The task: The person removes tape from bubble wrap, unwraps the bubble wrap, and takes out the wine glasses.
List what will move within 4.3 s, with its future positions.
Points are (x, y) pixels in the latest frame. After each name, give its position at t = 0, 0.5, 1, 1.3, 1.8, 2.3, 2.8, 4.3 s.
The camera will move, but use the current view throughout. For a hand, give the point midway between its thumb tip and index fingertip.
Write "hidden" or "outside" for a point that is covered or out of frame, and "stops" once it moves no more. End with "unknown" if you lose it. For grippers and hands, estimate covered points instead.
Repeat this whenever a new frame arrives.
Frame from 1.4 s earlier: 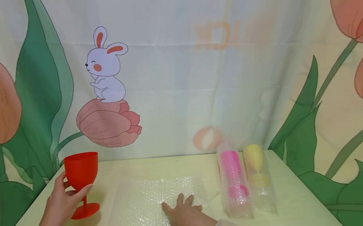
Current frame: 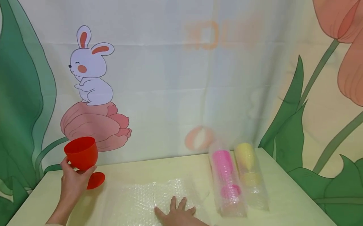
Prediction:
left hand: (89, 155) (93, 154) (90, 156) (91, 157) (91, 157) (91, 164) (90, 169) (114, 185)
right hand: (154, 207) (158, 201) (159, 199) (158, 201) (157, 202) (156, 204) (154, 208) (154, 210)

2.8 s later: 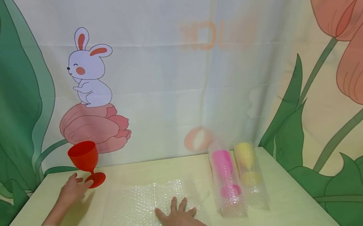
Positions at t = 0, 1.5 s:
left hand: (90, 171) (115, 186)

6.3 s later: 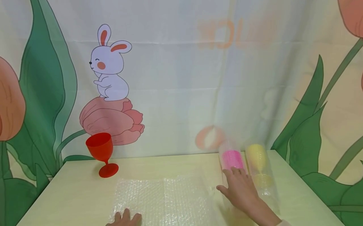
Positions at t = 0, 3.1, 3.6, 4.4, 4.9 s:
right hand: (212, 172) (220, 163) (221, 162) (225, 161) (226, 160)

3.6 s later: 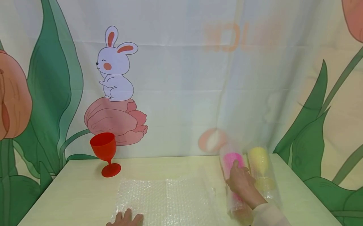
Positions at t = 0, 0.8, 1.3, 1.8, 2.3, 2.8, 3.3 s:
pink wine glass in bubble wrap: (237, 181) (237, 180) (238, 179) (238, 176) (234, 174) (214, 180) (195, 189)
right hand: (223, 164) (228, 164) (228, 163) (228, 161) (223, 158) (206, 162) (190, 172)

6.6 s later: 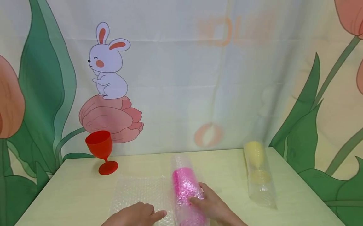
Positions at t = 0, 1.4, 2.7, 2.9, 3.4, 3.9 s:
left hand: (160, 219) (166, 204) (170, 194) (172, 195) (170, 193) (173, 191)
right hand: (187, 181) (183, 185) (177, 203) (181, 200) (189, 192) (182, 192)

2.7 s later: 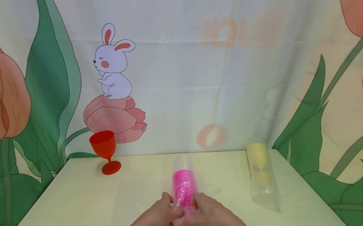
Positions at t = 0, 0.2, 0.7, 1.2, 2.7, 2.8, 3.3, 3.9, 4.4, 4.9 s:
left hand: (173, 194) (175, 196) (173, 194) (176, 192) (178, 185) stops
right hand: (181, 204) (184, 201) (192, 193) (185, 192) (185, 179) (185, 179) (189, 179) (186, 178) (187, 177) (189, 177)

